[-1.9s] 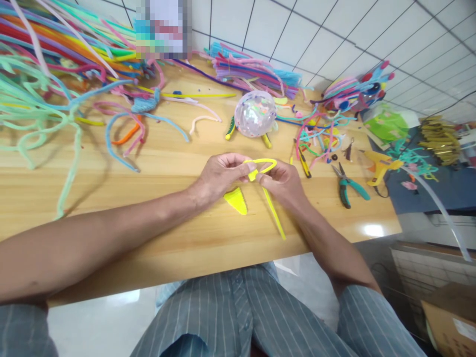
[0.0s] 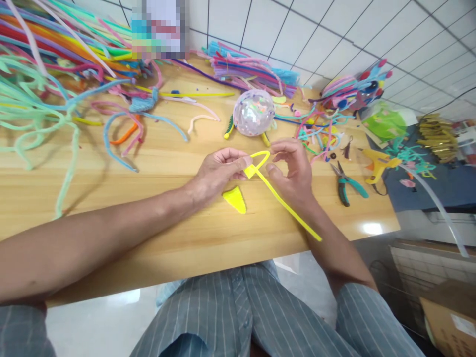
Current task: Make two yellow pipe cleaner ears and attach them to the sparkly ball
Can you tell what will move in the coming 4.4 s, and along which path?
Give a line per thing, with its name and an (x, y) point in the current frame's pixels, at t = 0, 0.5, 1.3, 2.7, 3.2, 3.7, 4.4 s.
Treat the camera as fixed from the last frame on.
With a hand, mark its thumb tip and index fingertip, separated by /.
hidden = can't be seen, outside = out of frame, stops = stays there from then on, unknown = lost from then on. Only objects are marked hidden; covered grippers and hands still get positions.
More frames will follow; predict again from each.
yellow pipe cleaner ear loop with tail: (257, 165) (259, 172) (257, 176) (258, 177) (255, 175) (256, 166) (254, 163)
left hand: (259, 161)/(247, 160) (263, 164)/(252, 169) (259, 177)/(256, 175) (256, 177)/(250, 181) (256, 172)/(248, 177) (263, 164)/(253, 167) (258, 161)/(252, 162)
right hand: (262, 165)/(268, 152) (260, 172)/(260, 170) (255, 170)/(259, 171) (258, 168)/(265, 173) (260, 174)/(254, 174) (261, 172)/(253, 172) (260, 176)/(258, 167)

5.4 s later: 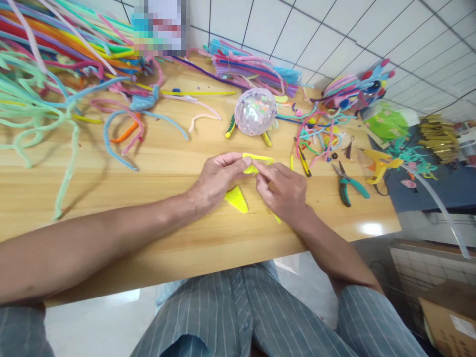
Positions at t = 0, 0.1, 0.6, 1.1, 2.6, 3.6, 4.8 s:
yellow pipe cleaner ear loop with tail: (256, 162) (256, 162) (254, 164) (254, 161) (258, 165) (256, 173) (261, 177)
left hand: (262, 160)/(253, 165) (262, 160)/(252, 166) (259, 155)/(251, 164) (261, 148)/(251, 161) (263, 161)/(249, 168) (261, 167)/(251, 168) (271, 175)/(258, 177)
right hand: (262, 175)/(246, 162) (263, 174)/(246, 162) (256, 176)/(246, 172) (252, 169)/(260, 182) (251, 174)/(257, 176) (257, 176)/(254, 175) (259, 166)/(262, 164)

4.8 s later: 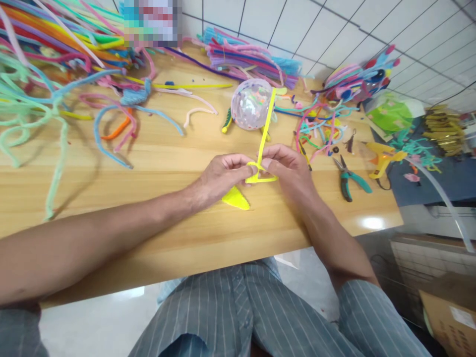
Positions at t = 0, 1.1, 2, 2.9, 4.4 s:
yellow pipe cleaner ear loop with tail: (259, 173) (260, 176) (259, 174) (251, 168) (251, 162)
left hand: (269, 170)/(256, 173) (261, 177)/(256, 175) (259, 175)/(254, 175) (257, 163)/(251, 165) (251, 151)/(245, 160)
right hand: (257, 161)/(260, 159) (257, 159)/(265, 165) (259, 158)/(269, 164) (257, 175)/(250, 174) (262, 160)/(269, 158)

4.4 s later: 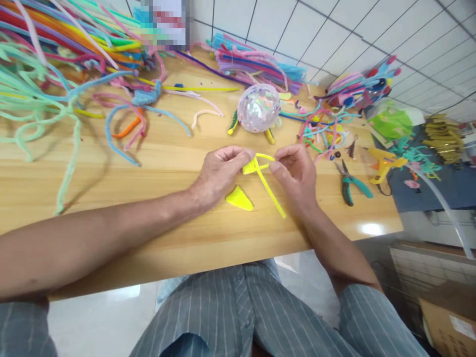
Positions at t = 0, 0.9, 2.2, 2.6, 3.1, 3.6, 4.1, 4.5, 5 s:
yellow pipe cleaner ear loop with tail: (257, 164) (260, 161) (261, 161) (260, 162) (260, 163) (262, 170) (263, 170) (261, 172) (262, 176)
left hand: (257, 153)/(250, 161) (270, 160)/(256, 160) (269, 161)/(255, 162) (271, 159)/(253, 165) (269, 159)/(253, 164) (265, 154)/(255, 167) (271, 174)/(258, 174) (266, 174)/(257, 173) (261, 177)/(255, 177)
right hand: (268, 162)/(274, 160) (255, 169)/(256, 170) (255, 168)/(261, 173) (254, 170)/(260, 170) (270, 162)/(269, 159) (264, 171)/(266, 172) (260, 167)/(271, 168) (259, 170)/(269, 169) (262, 164)/(270, 170)

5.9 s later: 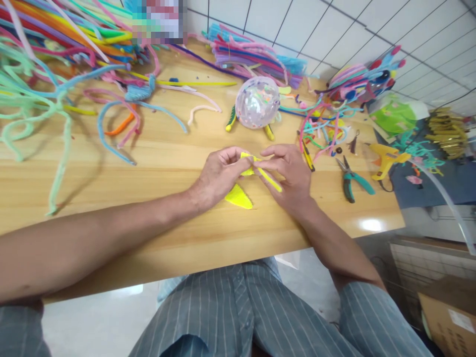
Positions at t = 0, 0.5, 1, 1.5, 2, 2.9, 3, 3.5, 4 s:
yellow pipe cleaner ear loop with tail: (252, 164) (254, 162) (253, 163) (254, 158) (255, 157) (255, 156) (256, 157) (258, 155) (245, 169)
left hand: (254, 161)/(250, 166) (263, 157)/(254, 160) (267, 153)/(252, 162) (260, 147)/(250, 159) (263, 147)/(251, 157) (264, 156)/(248, 164) (266, 156)/(249, 162) (273, 154)/(251, 159) (261, 170)/(241, 173)
right hand: (257, 169)/(251, 168) (262, 168)/(252, 163) (253, 174)/(252, 163) (261, 162)/(267, 158) (248, 167)/(252, 171) (250, 170)/(257, 172) (250, 170)/(258, 172) (257, 161)/(259, 168) (251, 170)/(249, 170)

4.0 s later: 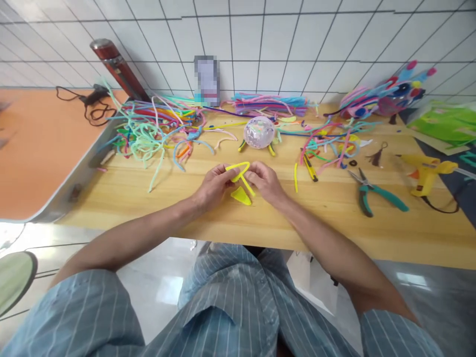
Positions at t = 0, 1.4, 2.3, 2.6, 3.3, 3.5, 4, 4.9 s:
left hand: (243, 170)/(236, 174) (245, 169)/(243, 170) (245, 177)/(246, 176) (245, 177)/(245, 176) (245, 176)/(244, 177) (245, 174)/(243, 177) (241, 170)/(238, 174) (241, 165)/(240, 168)
right hand: (244, 173)/(246, 174) (241, 165)/(247, 165) (239, 160)/(246, 166) (239, 160)/(246, 166) (238, 159)/(246, 167) (239, 161)/(248, 168) (243, 175)/(234, 173) (247, 178)/(235, 173)

